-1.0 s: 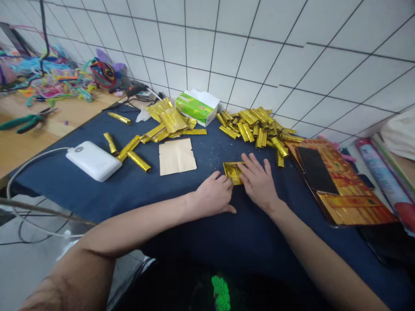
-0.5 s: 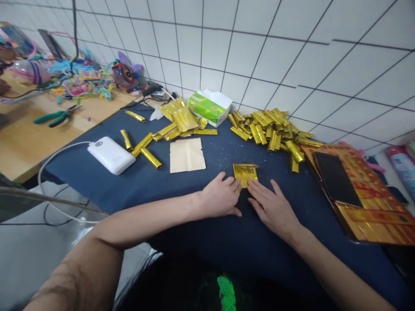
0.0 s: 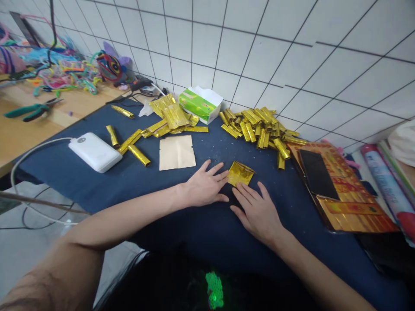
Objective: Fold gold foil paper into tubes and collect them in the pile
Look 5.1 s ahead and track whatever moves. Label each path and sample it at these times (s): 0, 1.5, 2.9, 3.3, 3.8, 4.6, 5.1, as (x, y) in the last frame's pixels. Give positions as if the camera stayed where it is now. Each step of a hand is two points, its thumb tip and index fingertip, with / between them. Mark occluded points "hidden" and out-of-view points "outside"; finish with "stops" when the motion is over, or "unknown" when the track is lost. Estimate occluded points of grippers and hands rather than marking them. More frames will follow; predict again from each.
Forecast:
gold foil paper: (240, 175) (241, 174) (239, 172) (233, 169) stops
left hand: (228, 199)/(230, 179) (235, 209)/(234, 179) (231, 208)/(231, 177) (237, 219)/(235, 187) (235, 217)/(234, 186) (232, 193)/(229, 177) (226, 166)/(231, 165)
right hand: (233, 204)/(233, 190) (223, 214)/(228, 192) (236, 207)/(236, 187) (242, 190)/(243, 175) (236, 194)/(237, 178) (239, 187)/(242, 176) (241, 184)/(235, 177)

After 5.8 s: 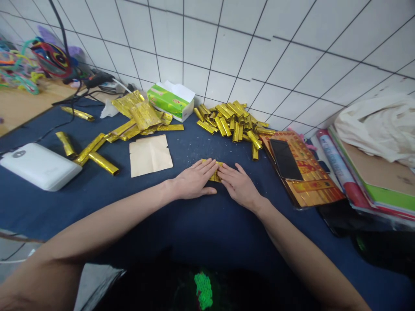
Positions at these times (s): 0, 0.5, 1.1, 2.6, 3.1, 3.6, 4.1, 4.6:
left hand: (217, 190)/(219, 166) (218, 199)/(220, 167) (219, 218)/(222, 178) (219, 233)/(223, 184) (215, 197)/(219, 182) (209, 180)/(211, 181) (209, 177)/(207, 180) (208, 176)/(208, 178)
right hand: (224, 181)/(214, 174) (224, 180)/(217, 169) (220, 175)/(216, 165) (220, 175)/(212, 169) (223, 181)/(218, 184) stops

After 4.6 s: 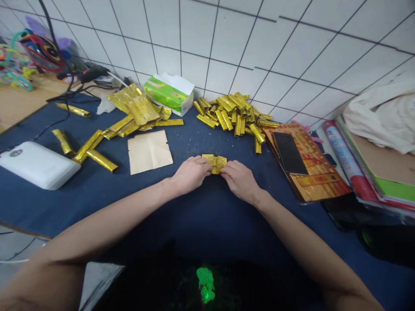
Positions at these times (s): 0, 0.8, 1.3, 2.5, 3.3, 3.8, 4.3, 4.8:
left hand: (209, 172)/(209, 174) (206, 168)/(204, 169) (205, 172)/(208, 172) (211, 188)/(210, 173) (207, 176)/(216, 171) (208, 173)/(213, 173) (208, 163)/(212, 164) (207, 158)/(208, 160)
right hand: (223, 173)/(220, 177) (223, 171)/(221, 174) (223, 179)/(222, 177) (226, 178)/(224, 175) (225, 176)/(214, 171) (224, 170)/(215, 168) (226, 165)/(220, 162) (225, 158)/(221, 160)

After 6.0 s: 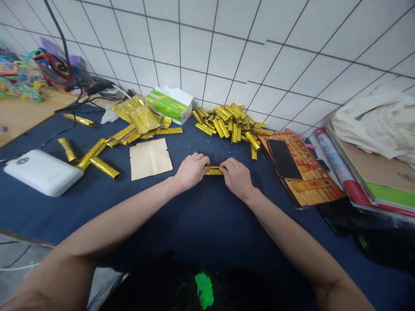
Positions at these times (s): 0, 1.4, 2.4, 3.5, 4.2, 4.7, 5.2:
gold foil paper: (214, 171) (212, 180) (211, 173) (211, 173) (215, 182) (209, 177) (211, 168)
left hand: (208, 168)/(207, 169) (213, 180)/(210, 184) (206, 166)/(207, 172) (208, 163)/(205, 168) (212, 175)/(212, 180) (207, 165)/(205, 169) (223, 177)/(211, 180)
right hand: (222, 168)/(221, 170) (224, 173)/(220, 176) (220, 172)/(221, 177) (218, 175)/(223, 185) (208, 187)/(214, 197) (210, 183)/(216, 200) (212, 180)/(219, 196)

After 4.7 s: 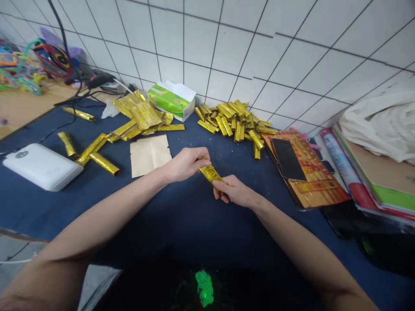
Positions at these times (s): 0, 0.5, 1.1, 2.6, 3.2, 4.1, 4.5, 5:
gold foil paper: (211, 175) (213, 167) (213, 173) (223, 165) (225, 173) (213, 175) (211, 171) (214, 164)
left hand: (209, 163)/(207, 167) (225, 176)/(213, 179) (214, 157)/(198, 172) (217, 165)/(217, 177) (220, 173)/(214, 182) (211, 162)/(209, 169) (208, 155)/(204, 163) (210, 154)/(206, 160)
right hand: (212, 182)/(218, 199) (214, 178)/(221, 195) (214, 181)/(226, 197) (234, 160)/(237, 175) (229, 163)/(232, 176) (215, 173)/(225, 186) (218, 173)/(223, 187) (222, 172)/(217, 164)

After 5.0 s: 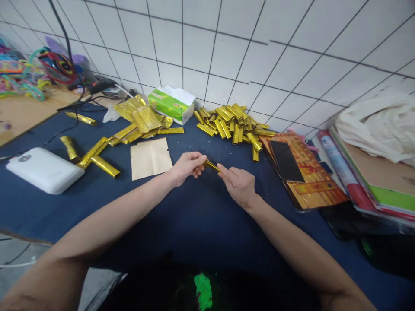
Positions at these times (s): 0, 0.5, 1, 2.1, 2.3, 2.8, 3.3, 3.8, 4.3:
gold foil paper: (213, 166) (214, 171) (216, 171) (214, 179) (211, 173) (223, 173) (219, 178) (219, 174) (212, 171)
left hand: (208, 156)/(205, 163) (209, 166)/(212, 155) (212, 166)/(208, 170) (215, 168)/(210, 174) (211, 160)/(205, 168) (216, 180)/(210, 183) (218, 183)/(218, 190) (218, 185)/(217, 189) (208, 157)/(204, 164)
right hand: (220, 174)/(216, 166) (217, 173)/(215, 172) (214, 178)/(220, 184) (214, 177)/(219, 190) (214, 176)/(218, 188) (231, 160)/(232, 169) (224, 165)/(225, 176) (223, 168)/(225, 181) (214, 180)/(216, 190)

